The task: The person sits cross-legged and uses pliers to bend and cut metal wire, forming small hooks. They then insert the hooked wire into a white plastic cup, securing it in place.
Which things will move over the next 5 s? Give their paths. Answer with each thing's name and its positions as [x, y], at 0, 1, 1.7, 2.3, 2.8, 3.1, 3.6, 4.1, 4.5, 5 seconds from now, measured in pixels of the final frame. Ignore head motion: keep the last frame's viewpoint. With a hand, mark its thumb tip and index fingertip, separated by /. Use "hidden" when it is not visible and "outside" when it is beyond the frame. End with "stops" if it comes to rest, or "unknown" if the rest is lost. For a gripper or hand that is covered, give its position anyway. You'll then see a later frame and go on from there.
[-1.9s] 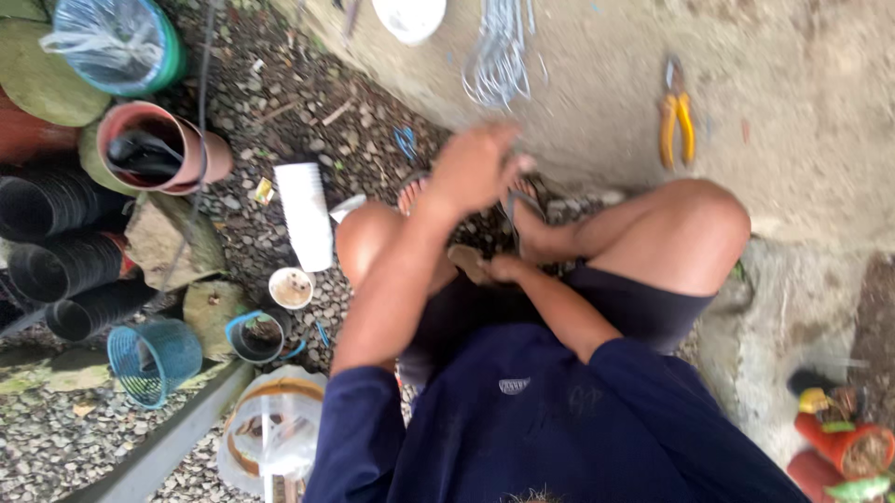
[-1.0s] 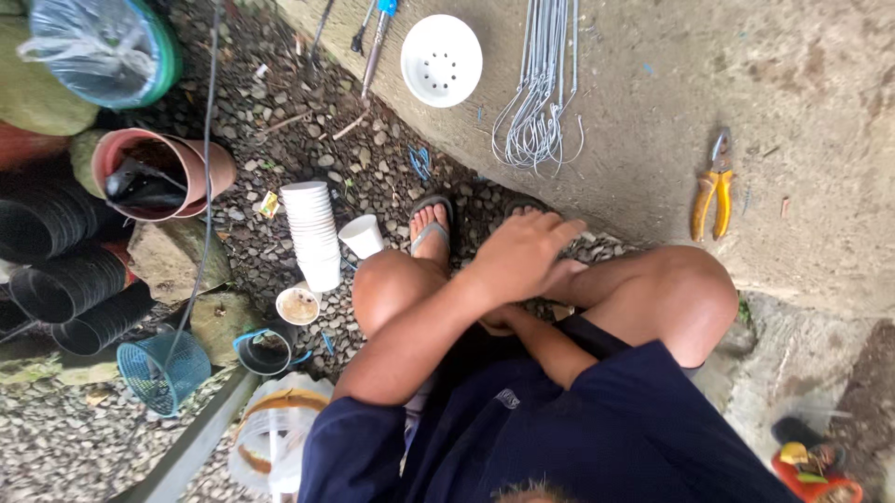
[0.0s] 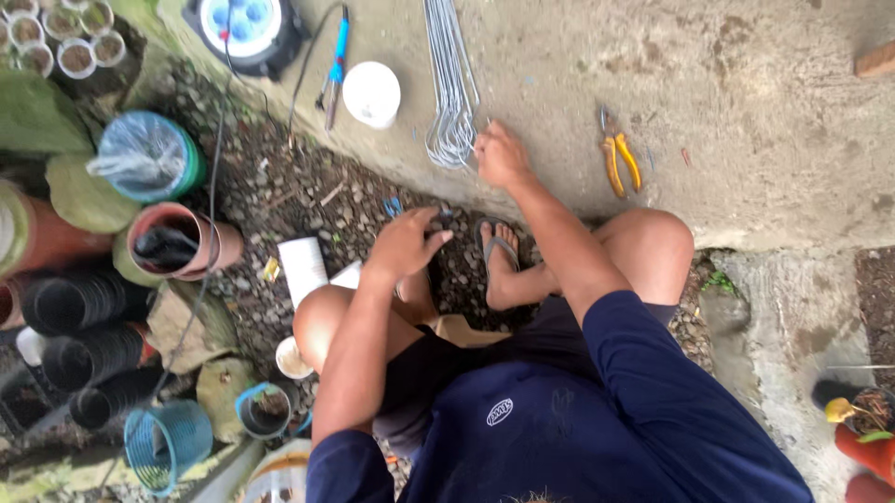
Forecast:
three-strand wire hanger with hook: [470, 73] [452, 71] [463, 57] [455, 152] [107, 162] [353, 217] [335, 158] [382, 230] [371, 245] [374, 249]
left hand: [451, 233]/[436, 205] [469, 196]/[455, 169] [463, 151]/[463, 116] [485, 189]/[495, 166] [215, 92]/[276, 68] [192, 170]/[316, 96] [315, 158]/[314, 91] [365, 232]/[355, 193] [348, 248]/[339, 214] [348, 270]/[348, 230]
right hand: [476, 146]/[476, 145] [471, 139]/[475, 138] [490, 126]/[494, 136] [487, 300]/[491, 296] [462, 217]/[486, 175] [393, 251]/[402, 200] [425, 279]/[407, 267] [410, 272]/[406, 262] [401, 278]/[399, 268] [409, 278]/[406, 270]

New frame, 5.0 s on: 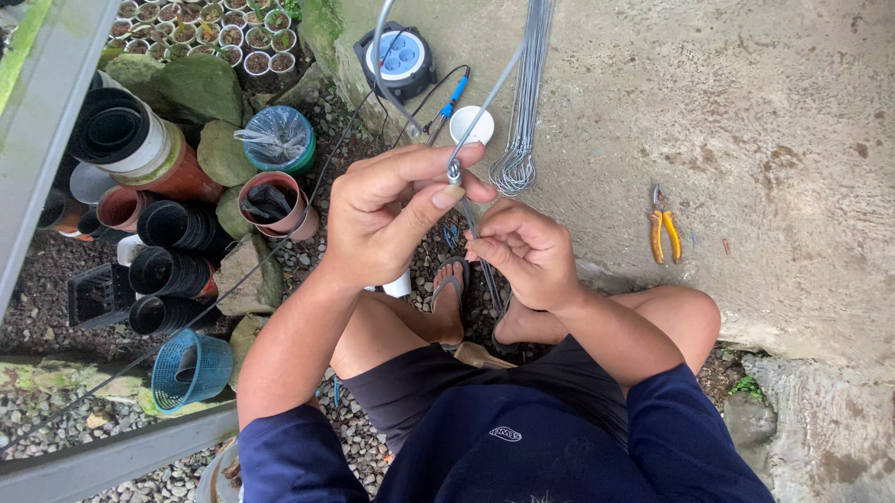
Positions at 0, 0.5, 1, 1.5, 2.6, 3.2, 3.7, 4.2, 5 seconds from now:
three-strand wire hanger with hook: [464, 207] [460, 208] [449, 203] [460, 205] [453, 203] [459, 197] [467, 198] [437, 169] [401, 161]
left hand: [453, 192]/[466, 158] [454, 184]/[467, 139] [445, 173]/[453, 132] [463, 186]/[460, 160] [467, 174]/[463, 154] [467, 172]/[469, 162] [478, 169]/[484, 126] [432, 131]/[435, 102] [386, 102]/[387, 51]
right hand: [480, 245]/[480, 238] [477, 239]/[487, 234] [477, 230]/[483, 227] [475, 226]/[475, 213] [460, 218]/[470, 215] [466, 217]/[466, 210] [471, 230]/[485, 223] [447, 200]/[459, 195] [440, 200]/[448, 188]

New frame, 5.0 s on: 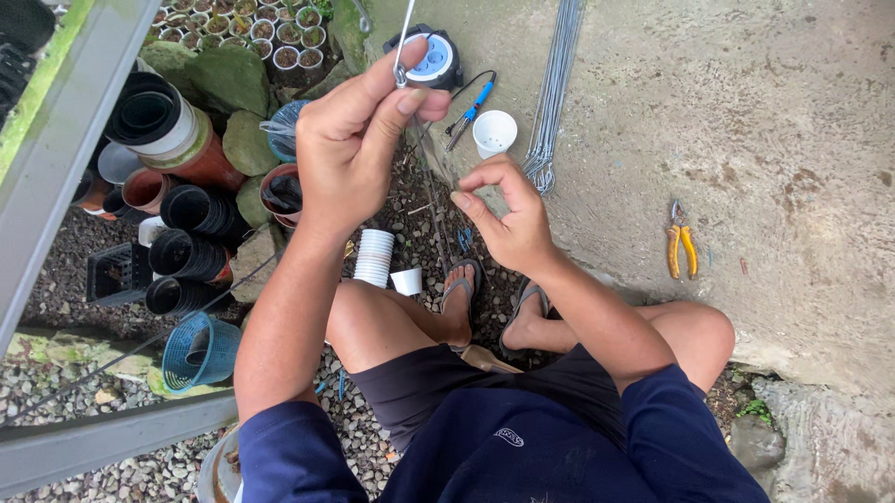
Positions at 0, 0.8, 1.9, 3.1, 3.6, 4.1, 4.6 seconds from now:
three-strand wire hanger with hook: [424, 154] [438, 147] [423, 151] [623, 157] [643, 147] [644, 151] [623, 165]
left hand: [413, 94]/[418, 44] [418, 91]/[422, 32] [392, 58]/[394, 19] [542, 224]/[548, 203] [556, 242]/[563, 234] [557, 248]/[564, 250] [551, 237]/[553, 235]
right hand: [458, 197]/[467, 185] [462, 222]/[460, 216] [462, 241]/[457, 238] [619, 159]/[616, 154] [666, 96]/[662, 104] [654, 104]/[655, 103] [585, 247]/[588, 232]

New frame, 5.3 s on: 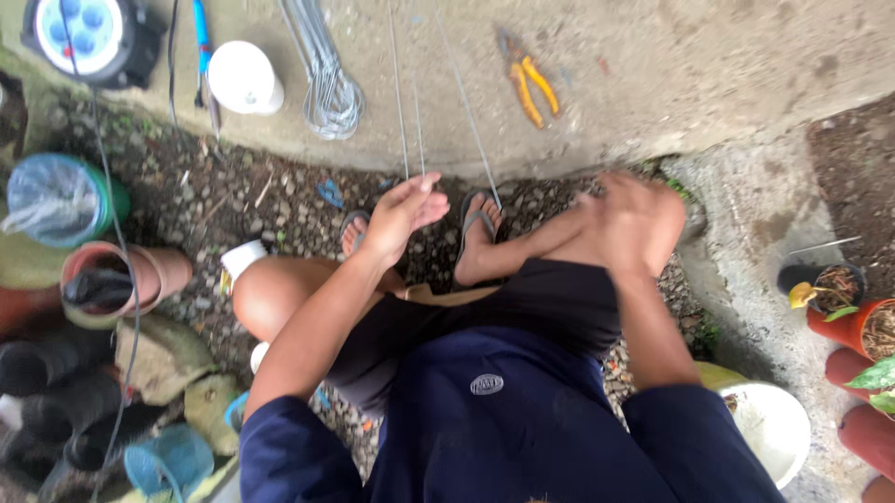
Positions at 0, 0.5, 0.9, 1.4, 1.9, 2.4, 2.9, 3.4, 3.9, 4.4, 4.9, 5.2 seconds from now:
three-strand wire hanger with hook: [420, 77] [423, 117] [422, 135] [431, 144] [428, 141] [429, 131] [422, 88] [424, 84] [422, 82] [412, 110] [400, 88] [405, 89]
yellow-handled pliers: [523, 74] [523, 74] [523, 74] [523, 74] [523, 74] [523, 74] [521, 61] [509, 94] [526, 148] [534, 202] [561, 180] [541, 192]
left hand: [424, 186]/[438, 180] [431, 204]/[446, 197] [428, 208]/[443, 201] [436, 210]/[452, 206] [431, 210]/[449, 207] [436, 211]/[453, 211] [437, 215]/[451, 214] stops
right hand: [579, 197]/[594, 180] [629, 213]/[644, 205] [646, 197]/[659, 200] [644, 201]/[656, 205] [646, 197]/[660, 195] [606, 193]/[620, 195] [519, 89]/[550, 67] [516, 114]/[531, 108] [530, 166]/[524, 170] [540, 206]/[535, 210] [569, 185]/[561, 187] [557, 204]/[548, 198]

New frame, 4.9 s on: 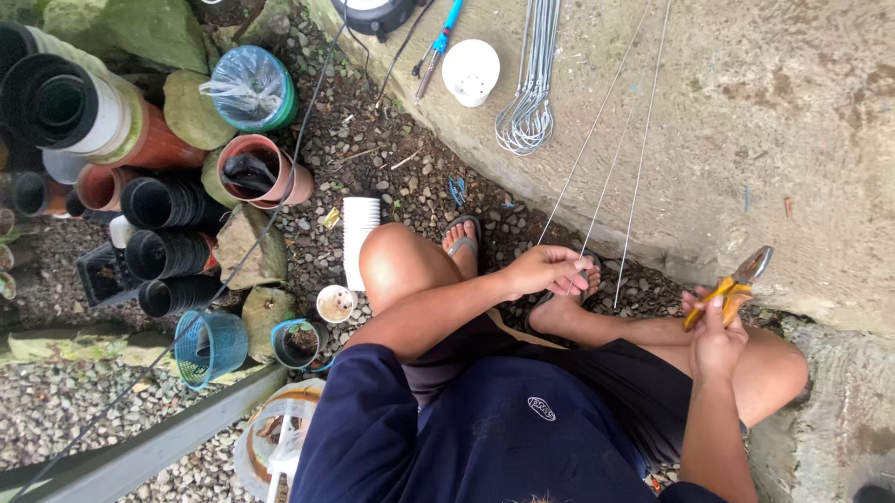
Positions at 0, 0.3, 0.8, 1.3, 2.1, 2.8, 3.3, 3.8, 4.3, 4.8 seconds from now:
three-strand wire hanger with hook: [621, 133] [625, 136] [616, 151] [615, 158] [609, 172] [614, 199] [602, 222] [600, 237] stops
yellow-handled pliers: [730, 289] [713, 289] hidden hidden hidden [701, 280] [699, 284] [660, 281] [653, 282] [653, 282]
left hand: [585, 259]/[594, 266] [590, 260]/[598, 266] [584, 256]/[595, 262] [583, 254]/[593, 259] [575, 263]/[585, 270] [582, 274]/[590, 281] [580, 275]/[586, 284] [583, 285]/[584, 301] stops
right hand: [719, 294]/[709, 292] [706, 307]/[697, 296] [647, 316]/[641, 291] [533, 299]/[530, 284] [683, 361]/[680, 345] [639, 332]/[624, 334] [642, 346]/[633, 335] [634, 359]/[631, 346] stops

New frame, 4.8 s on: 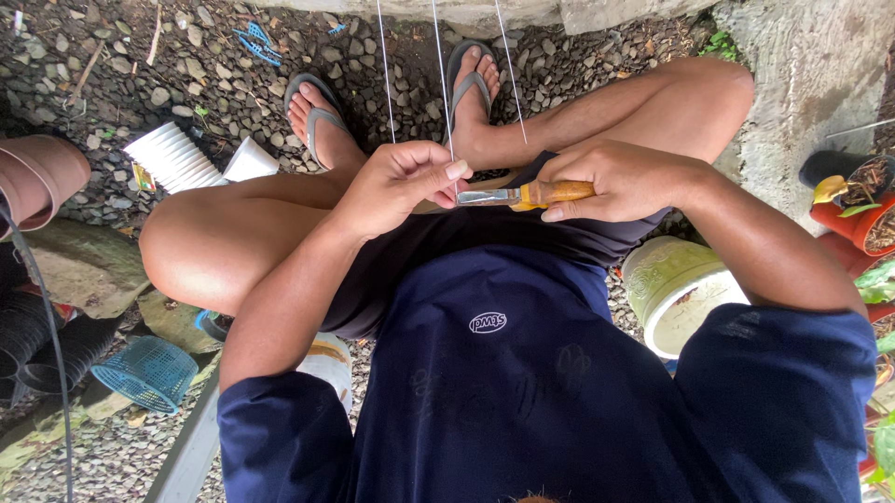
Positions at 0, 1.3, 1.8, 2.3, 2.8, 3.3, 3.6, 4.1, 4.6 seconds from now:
three-strand wire hanger with hook: [442, 77] [446, 73] [446, 67] [445, 62] [449, 54] stops
yellow-handled pliers: [526, 196] [528, 191] [528, 191] [529, 191] [529, 197] [530, 198] [530, 196] [535, 187] [537, 179]
right hand: [548, 225]/[537, 204] [550, 218]/[551, 198] [550, 220]/[545, 200] [545, 217]/[540, 171] [544, 216]/[546, 195] [544, 208]/[549, 180] [548, 195]/[556, 162] [551, 173]/[569, 147] [569, 151]/[572, 132]

